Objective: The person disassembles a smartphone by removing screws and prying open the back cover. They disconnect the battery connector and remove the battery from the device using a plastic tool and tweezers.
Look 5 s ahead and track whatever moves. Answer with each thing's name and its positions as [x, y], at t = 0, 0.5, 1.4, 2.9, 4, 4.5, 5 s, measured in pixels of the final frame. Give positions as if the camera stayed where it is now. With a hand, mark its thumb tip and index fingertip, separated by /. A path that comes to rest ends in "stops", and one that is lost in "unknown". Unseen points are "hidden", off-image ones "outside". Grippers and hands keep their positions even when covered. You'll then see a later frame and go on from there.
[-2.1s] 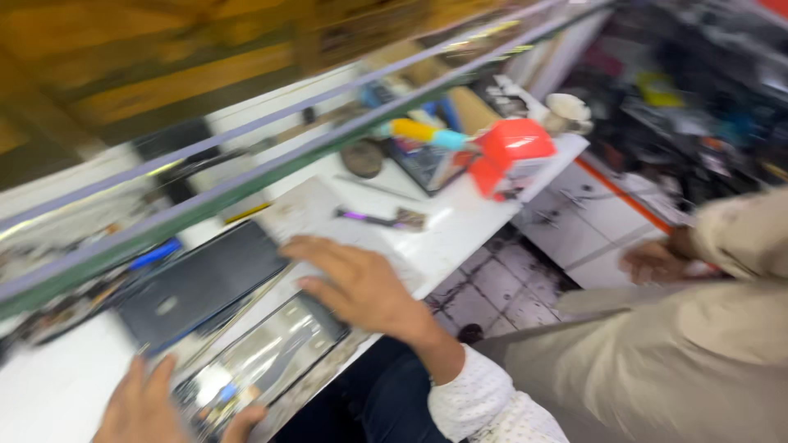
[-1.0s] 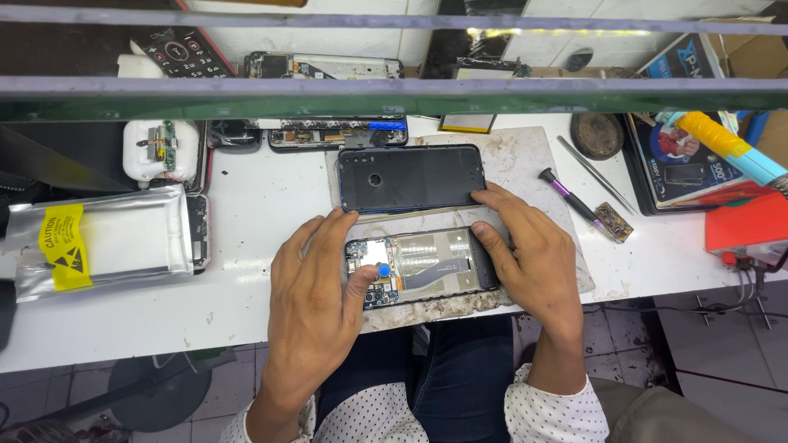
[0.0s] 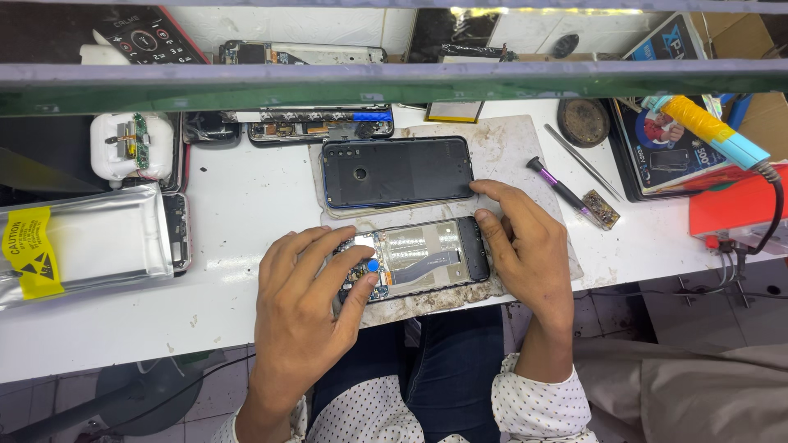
left hand: [373, 278]/[363, 250] [367, 273]/[367, 248] [349, 277]/[357, 244] [348, 277]/[356, 245] unknown
right hand: [476, 211]/[475, 183] [477, 211]/[479, 187] [380, 281]/[378, 270] [398, 281]/[383, 271] unknown

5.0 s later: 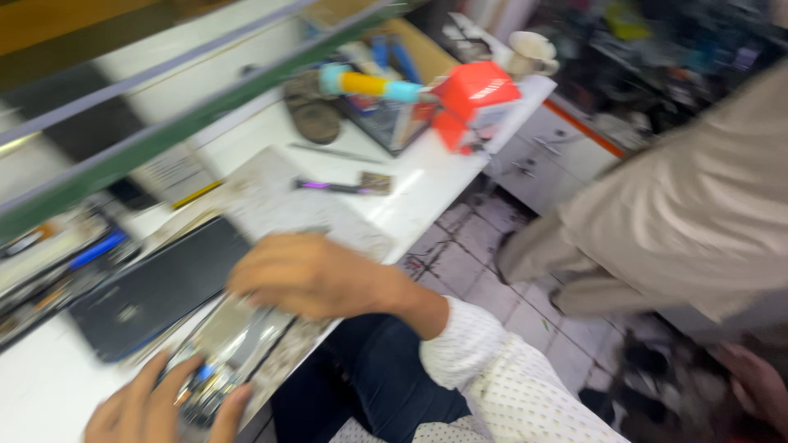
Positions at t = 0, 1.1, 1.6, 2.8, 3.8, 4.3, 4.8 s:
purple and black precision screwdriver: [335, 187] [284, 201] [282, 259] hidden [184, 337] [207, 328] [195, 321]
right hand: [261, 307]/[246, 293] [273, 214]/[275, 198] [271, 266]/[275, 229] [234, 321]/[177, 312] [187, 353]/[156, 311] [204, 332]/[178, 311] [197, 339]/[165, 302]

